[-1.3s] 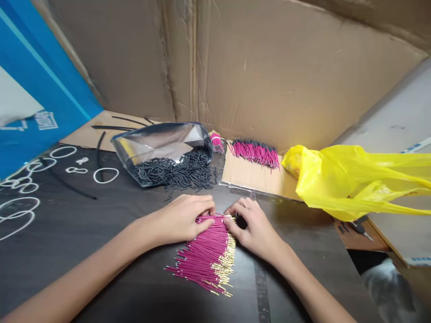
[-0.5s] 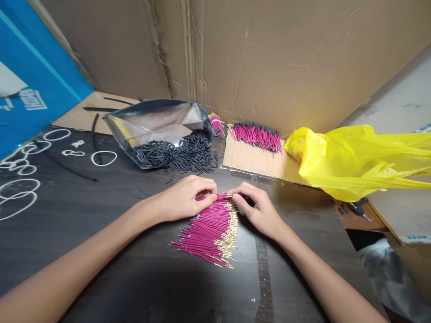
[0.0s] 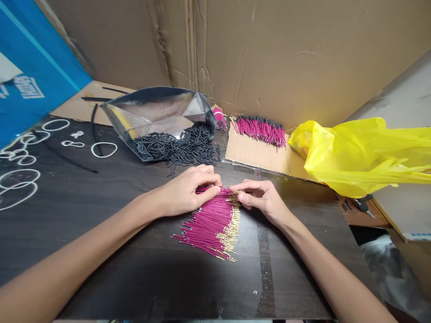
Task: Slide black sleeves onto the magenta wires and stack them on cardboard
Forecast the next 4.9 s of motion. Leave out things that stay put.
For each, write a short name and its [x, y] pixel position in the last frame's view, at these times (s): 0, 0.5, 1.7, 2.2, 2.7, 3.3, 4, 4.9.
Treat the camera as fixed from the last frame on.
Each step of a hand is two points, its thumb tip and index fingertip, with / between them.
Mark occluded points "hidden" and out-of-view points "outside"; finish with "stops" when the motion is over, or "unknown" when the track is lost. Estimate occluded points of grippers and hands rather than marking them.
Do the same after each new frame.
bunch of magenta wires: [215, 190] [220, 191] [219, 193] [189, 149] [191, 155] [207, 184] [212, 187] [217, 188]
small black sleeves: hidden hidden hidden hidden [211, 152] [241, 185] [236, 191] [232, 190]
left hand: [223, 187]/[214, 197] [228, 191]/[222, 201] [230, 193]/[227, 204] [196, 148]/[197, 157] [199, 154]/[199, 164] [222, 186]/[214, 197] [224, 188]/[216, 198] [228, 187]/[220, 199]
right hand: [237, 199]/[230, 190] [240, 192]/[233, 190] [236, 192]/[231, 192] [228, 171]/[225, 168] [216, 166]/[213, 165] [242, 193]/[245, 195] [237, 196]/[239, 200] [238, 196]/[236, 199]

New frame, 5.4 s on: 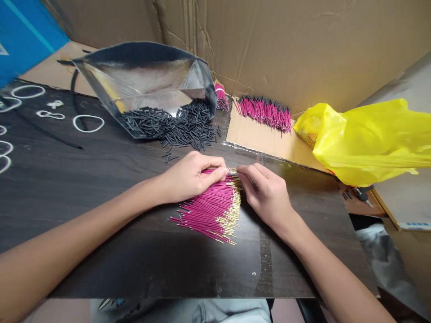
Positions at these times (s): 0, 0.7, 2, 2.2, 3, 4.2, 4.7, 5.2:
bunch of magenta wires: [217, 171] [218, 171] [219, 174] [220, 174] [220, 175] [218, 177] [219, 175] [207, 153]
left hand: [229, 173]/[217, 184] [228, 172]/[217, 184] [229, 176]/[219, 186] [229, 175]/[221, 185] [230, 177]/[219, 187] [230, 177]/[217, 193] [229, 176]/[219, 188] [218, 153]/[215, 167]
right hand: [242, 176]/[234, 176] [241, 177]/[236, 177] [239, 175]/[240, 175] [241, 172]/[242, 174] [237, 180]/[244, 182] [238, 181]/[240, 183] [239, 177]/[240, 182] [241, 174]/[235, 167]

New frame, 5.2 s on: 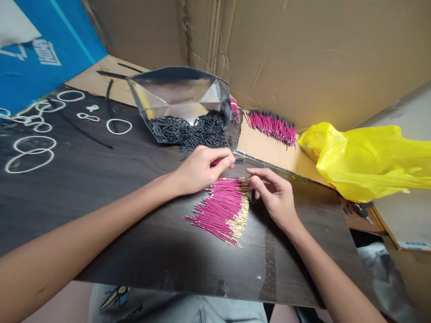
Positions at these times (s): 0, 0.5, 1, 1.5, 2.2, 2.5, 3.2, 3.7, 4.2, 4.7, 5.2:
bunch of magenta wires: [224, 160] [193, 129] [205, 144] [225, 172] [227, 176] [229, 177] [229, 182] [205, 132] [208, 142] [214, 154] [222, 172]
small black sleeves: hidden hidden [219, 165] [242, 174] [242, 178] [244, 180] [242, 186] hidden hidden hidden hidden
small black sleeves: hidden hidden hidden hidden hidden hidden hidden [219, 157] [217, 152] [231, 156] [234, 175]
left hand: [234, 160]/[229, 172] [201, 123]/[207, 135] [216, 141]/[216, 153] [234, 174]/[224, 185] [237, 178]/[225, 187] [238, 180]/[226, 189] [239, 186]/[229, 195] [213, 131]/[206, 144] [216, 142]/[209, 153] [222, 155]/[214, 166] [225, 176]/[213, 182]
right hand: [252, 180]/[246, 174] [214, 169]/[208, 172] [221, 170]/[221, 174] [251, 175]/[247, 177] [249, 179]/[247, 182] [246, 181]/[247, 184] [244, 188]/[245, 188] [221, 160]/[222, 163] [216, 155]/[220, 158] [232, 164]/[234, 169] [239, 178]/[238, 178]

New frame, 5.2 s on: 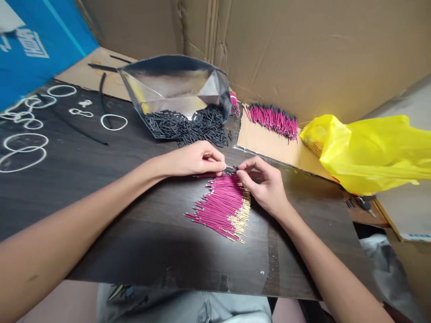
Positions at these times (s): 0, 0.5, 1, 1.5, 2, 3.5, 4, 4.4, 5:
bunch of magenta wires: [222, 167] [222, 168] [221, 169] [221, 169] [225, 172] [234, 168] [237, 167] [234, 168] [221, 136]
left hand: [226, 171]/[213, 178] [225, 170]/[215, 179] [226, 171]/[215, 179] [228, 173]/[217, 181] [231, 177]/[222, 185] [239, 170]/[224, 180] [240, 169]/[228, 181] [239, 168]/[230, 178] [226, 137]/[222, 143]
right hand: [239, 173]/[238, 173] [240, 173]/[238, 173] [240, 173]/[237, 174] [240, 173]/[239, 175] [237, 178]/[240, 173] [247, 166]/[250, 168] [251, 163]/[250, 163] [259, 155]/[258, 156] [245, 164]/[242, 162]

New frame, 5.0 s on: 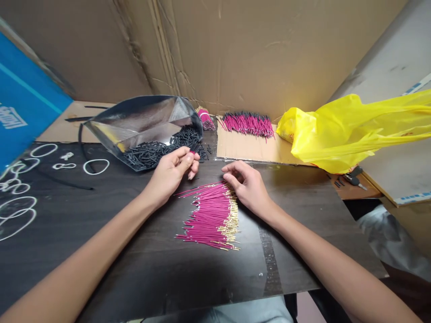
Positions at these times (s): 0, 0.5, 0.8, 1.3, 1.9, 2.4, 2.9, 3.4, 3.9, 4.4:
bunch of magenta wires: [195, 156] [212, 167] [212, 168] [257, 130] [255, 125] hidden hidden hidden hidden hidden
left hand: [200, 156]/[199, 161] [220, 171]/[224, 171] [219, 171]/[219, 179] [197, 160]/[207, 155] [192, 168]/[206, 167] [181, 161]/[187, 156] [192, 160]/[197, 155] [188, 157]/[189, 157] [219, 189]/[219, 181] [217, 183]/[213, 188]
right hand: [226, 175]/[223, 174] [211, 182]/[209, 179] [214, 178]/[210, 181] [248, 132]/[245, 133] [256, 118]/[258, 121] [224, 174]/[221, 174] [227, 174]/[222, 176] [229, 171]/[227, 173] [230, 169]/[228, 170] [232, 169]/[228, 171]

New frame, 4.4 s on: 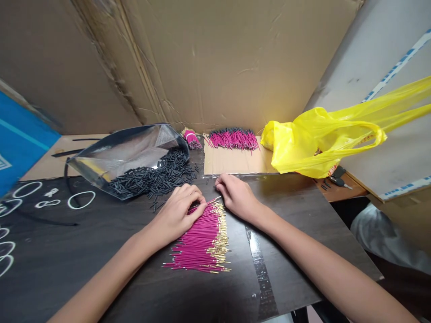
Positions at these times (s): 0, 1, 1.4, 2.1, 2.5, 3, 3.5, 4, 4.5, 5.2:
bunch of magenta wires: [202, 205] [194, 197] [194, 198] [196, 203] [186, 190] [191, 194] [191, 196] [192, 196] [193, 200] [194, 196]
small black sleeves: hidden [211, 191] [213, 193] [209, 200] [207, 181] [214, 182] [209, 187] [206, 191] [204, 199] [206, 194]
left hand: [206, 204]/[203, 208] [202, 194]/[201, 199] [202, 195]/[200, 202] [205, 199]/[204, 205] [194, 187]/[193, 192] [199, 191]/[197, 197] [199, 193]/[197, 199] [199, 194]/[197, 201] [201, 198]/[200, 204] [201, 195]/[201, 200]
right hand: [220, 187]/[217, 189] [217, 192]/[212, 192] [217, 194]/[213, 191] [207, 205]/[208, 192] [211, 186]/[206, 186] [216, 183]/[217, 187] [212, 188]/[211, 191] [211, 192]/[206, 185] [206, 201]/[206, 188] [208, 196]/[207, 186]

